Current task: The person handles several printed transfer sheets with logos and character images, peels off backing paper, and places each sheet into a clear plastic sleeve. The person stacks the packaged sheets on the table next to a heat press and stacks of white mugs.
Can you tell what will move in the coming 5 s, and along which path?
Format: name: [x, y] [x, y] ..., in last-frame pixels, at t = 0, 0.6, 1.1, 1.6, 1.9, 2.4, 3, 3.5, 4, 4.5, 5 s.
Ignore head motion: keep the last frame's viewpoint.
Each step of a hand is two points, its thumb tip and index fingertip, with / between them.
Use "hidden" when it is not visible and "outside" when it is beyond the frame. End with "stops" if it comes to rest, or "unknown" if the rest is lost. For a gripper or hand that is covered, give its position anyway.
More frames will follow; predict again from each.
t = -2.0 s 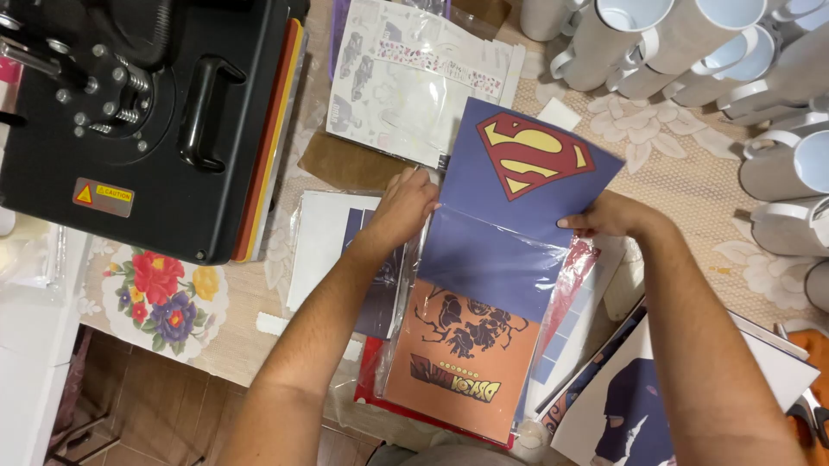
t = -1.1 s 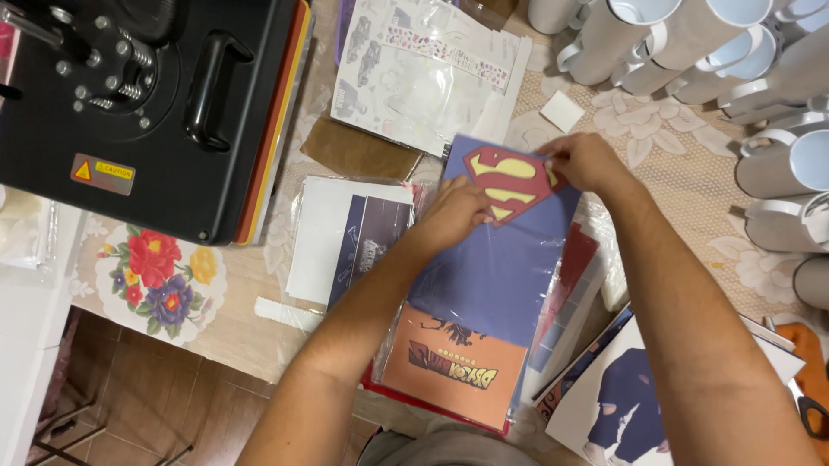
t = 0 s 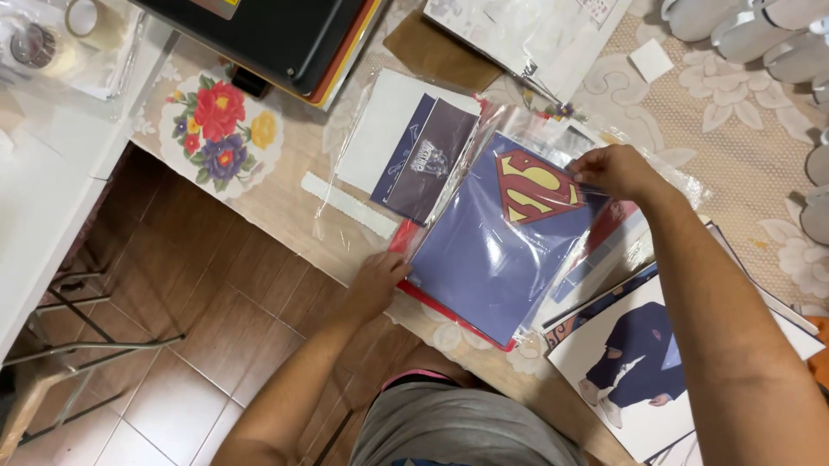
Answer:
blue Superman logo sheet: [503, 239] [503, 238] [502, 237] [483, 227] stops
clear plastic sleeve: [503, 236] [503, 234] [497, 234] [478, 223] stops
sheet with bearded man caricature: [654, 359] [654, 359] [654, 359] [654, 359] [676, 382] [678, 382] [683, 316] [618, 276] [590, 247] [604, 236] [641, 268]
white Lacoste logo sheet: hidden hidden hidden hidden hidden hidden hidden hidden [557, 228] [550, 244] [537, 240]
left hand: [396, 273]/[408, 273] [393, 282]/[397, 281] [543, 332]/[560, 286] [602, 327]/[627, 305] [625, 371]/[659, 344] [658, 355]/[652, 325] [687, 347]/[703, 339] [657, 332]/[613, 232] [557, 252]/[570, 244] [534, 235]/[539, 240] [506, 219]/[524, 210]
right hand: [574, 178]/[572, 170] [570, 174]/[570, 170] [661, 212]/[669, 199] [616, 329]/[658, 327] [661, 336]/[670, 337] [675, 353]/[674, 349] [692, 333]/[725, 307] [638, 290]/[629, 267] [570, 289]/[615, 242] [610, 289]/[618, 262] [671, 304]/[678, 276]

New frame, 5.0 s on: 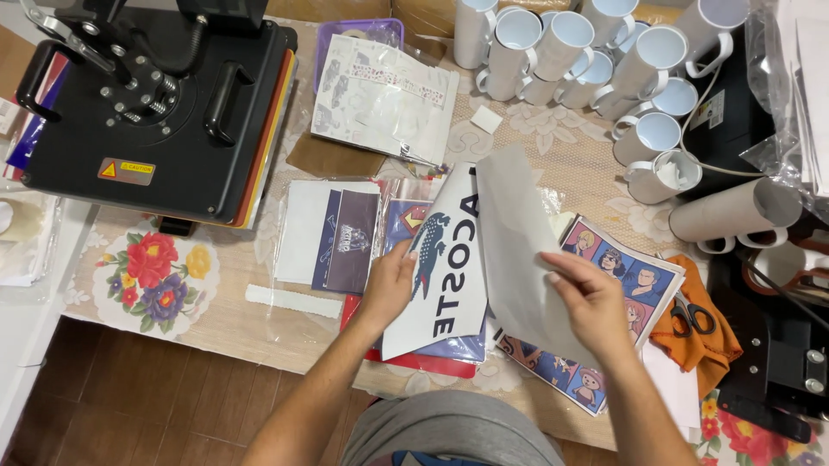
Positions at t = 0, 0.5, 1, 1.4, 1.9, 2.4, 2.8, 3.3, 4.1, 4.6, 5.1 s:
sheet with bearded man caricature: [525, 259] [562, 264] [590, 280] [622, 280] [628, 247] [542, 267] [554, 265] stops
white Lacoste logo sheet: [444, 265] [423, 257] [413, 269] [415, 278] [414, 276] [423, 277] [461, 273] [467, 269] [461, 270] [486, 272] [503, 281]
dark Derry sheet with red balloon: hidden [446, 170] [452, 198] hidden hidden hidden hidden hidden [416, 261] [421, 267] [424, 306]
left hand: [415, 257]/[427, 247] [383, 252]/[390, 240] [377, 252]/[384, 244] [375, 255]/[387, 251] [377, 259]/[374, 237] [379, 268]/[372, 248] [418, 279]/[416, 263] [442, 277]/[427, 255] [419, 269]/[434, 247] [397, 278]/[401, 254] [478, 288]/[472, 257]
right hand: [550, 276]/[543, 255] [606, 279]/[601, 255] [650, 289]/[633, 268] [701, 281]/[681, 258] [661, 279]/[679, 246] [509, 288]/[523, 264] [420, 264]/[428, 266] [441, 258]/[434, 263] [444, 265]/[440, 258] [503, 277]/[500, 273] [520, 284]/[518, 275]

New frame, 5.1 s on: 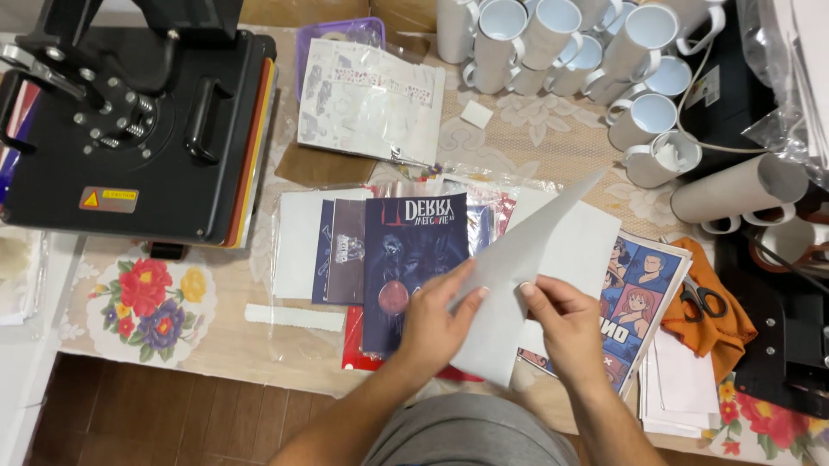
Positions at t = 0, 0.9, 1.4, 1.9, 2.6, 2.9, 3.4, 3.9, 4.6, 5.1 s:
white Lacoste logo sheet: [508, 285] [517, 270] [521, 255] [490, 244] [522, 275] [517, 302] [512, 280] [491, 292] [501, 295] [508, 304]
dark Derry sheet with figures: hidden hidden hidden hidden hidden hidden [537, 259] [535, 247] [518, 261] [518, 252]
left hand: [482, 295]/[474, 263] [490, 294]/[509, 271] [493, 289]/[505, 258] [439, 273]/[451, 255] [485, 274]/[484, 235] [562, 260]/[559, 268] [548, 245]/[536, 261] [531, 245]/[529, 251] [518, 239]/[494, 249] [505, 215]/[481, 232]
right hand: [525, 286]/[522, 277] [478, 331]/[508, 277] [490, 327]/[513, 266] [578, 214]/[588, 195] [554, 259]/[553, 246] [546, 287]/[540, 272] [547, 280]/[566, 261] [539, 262]/[552, 256] [531, 293]/[518, 300] [530, 318]/[512, 318]

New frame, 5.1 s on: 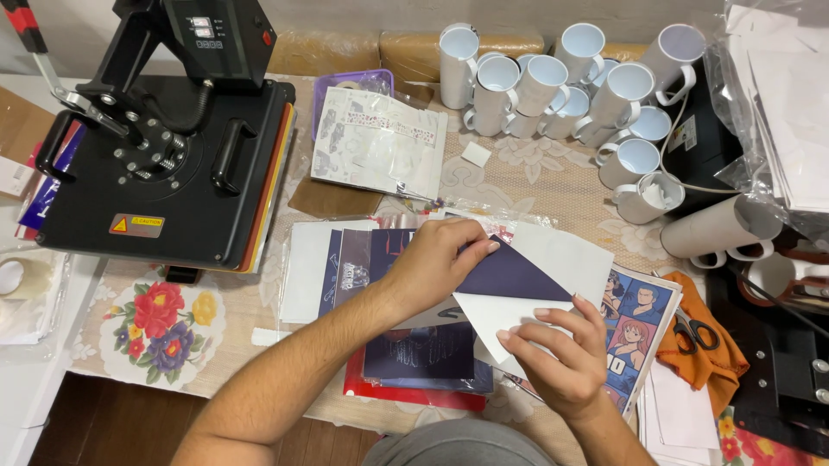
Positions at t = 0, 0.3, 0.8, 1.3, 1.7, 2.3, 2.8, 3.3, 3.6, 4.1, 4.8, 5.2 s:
white Lacoste logo sheet: [499, 324] [494, 321] [477, 334] [440, 361] [439, 366] [451, 342] [474, 339] [554, 359] [591, 357] [569, 320] [455, 289] [660, 330]
dark Derry sheet with figures: [508, 276] [504, 275] [485, 281] [433, 278] [438, 261] [402, 223] [409, 221] [378, 237] [383, 238] stops
left hand: [496, 243]/[474, 257] [491, 240]/[470, 255] [485, 233]/[463, 243] [458, 202]/[446, 214] [448, 174]/[436, 189] [377, 138]/[373, 153] [341, 143]/[336, 159] [320, 171]/[317, 187] [335, 180]/[331, 188] [483, 277]/[486, 274] [451, 296]/[455, 277] [567, 362]/[558, 311]
right hand: [518, 336]/[502, 336] [513, 341]/[500, 338] [512, 360]/[495, 361] [500, 402]/[492, 399] [489, 409]/[484, 408] [537, 393]/[529, 391] [567, 409]/[553, 403] [676, 438]/[652, 413] [700, 328]/[706, 341] [645, 258]/[649, 254] [592, 330]/[601, 315] [678, 366]/[685, 351]

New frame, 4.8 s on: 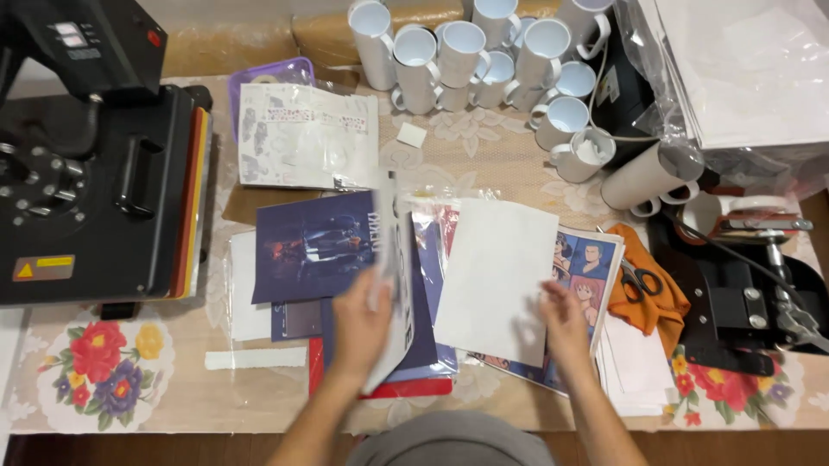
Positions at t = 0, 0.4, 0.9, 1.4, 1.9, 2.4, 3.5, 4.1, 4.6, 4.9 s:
sheet with bearded man caricature: [495, 281] [495, 281] [512, 276] [593, 324] [463, 309] [420, 292] [500, 278] [512, 284] [545, 290] [481, 288]
white Lacoste logo sheet: [391, 285] [599, 290] [642, 328] [644, 308] [480, 421] hidden hidden hidden hidden hidden
dark Derry sheet with red balloon: [417, 317] [417, 317] [417, 317] [417, 317] [417, 317] [417, 317] [417, 317] [417, 317] [370, 222] [435, 200]
dark Derry sheet with figures: [321, 246] [321, 246] [321, 246] [321, 246] [321, 246] [321, 246] [303, 252] [401, 305] [413, 301] [471, 297]
left hand: [388, 293]/[390, 272] [517, 336]/[503, 287] [479, 273]/[451, 269] [456, 345]/[461, 330] [408, 277]/[415, 267] [355, 297]/[342, 260] [302, 291]/[305, 263] [335, 290]/[307, 296] [355, 294]/[343, 278] [411, 281]/[402, 264]
right hand: [538, 301]/[547, 283] [618, 324]/[625, 307] [664, 353]/[671, 346] [651, 316]/[655, 303] [512, 302]/[507, 291] [516, 294]/[523, 283] [591, 280]/[608, 270] [597, 282]/[612, 265] [628, 291]/[645, 278] unknown

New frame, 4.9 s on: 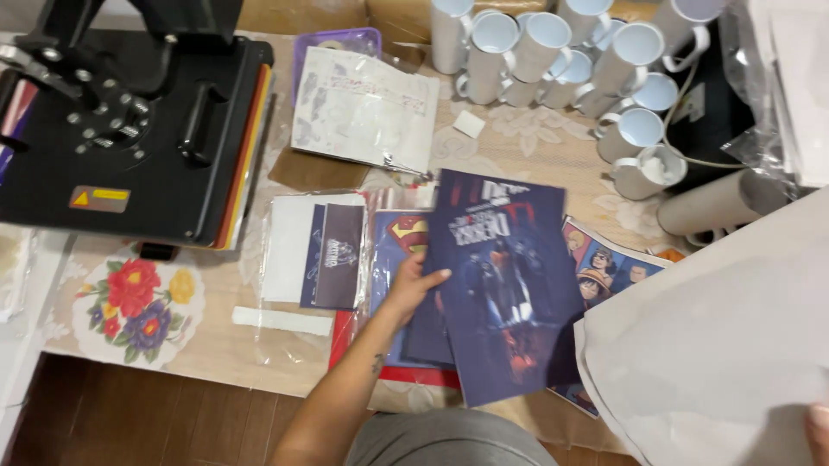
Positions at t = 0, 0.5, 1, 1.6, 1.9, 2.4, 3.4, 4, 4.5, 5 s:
clear plastic sleeve: [391, 263] [391, 263] [391, 263] [391, 263] [391, 263] [391, 263] [419, 279] [412, 266] [416, 273] [418, 277]
sheet with bearded man caricature: [586, 282] [475, 248] [367, 215] hidden hidden hidden hidden hidden hidden hidden
white Lacoste logo sheet: hidden [542, 237] [422, 254] [424, 249] [425, 240] [561, 114] [543, 103] [515, 94] [460, 118] [442, 133]
dark Derry sheet with red balloon: [486, 194] [570, 235] stops
dark Derry sheet with figures: [503, 298] [585, 321] stops
left hand: [451, 273]/[444, 254] [512, 340]/[498, 273] [362, 251]/[358, 263] [388, 262]/[380, 246] [396, 248]/[388, 234] [422, 205]/[419, 180] [422, 202]/[419, 200] [425, 202]/[431, 201] [423, 224]/[420, 213] [379, 199]/[376, 198]

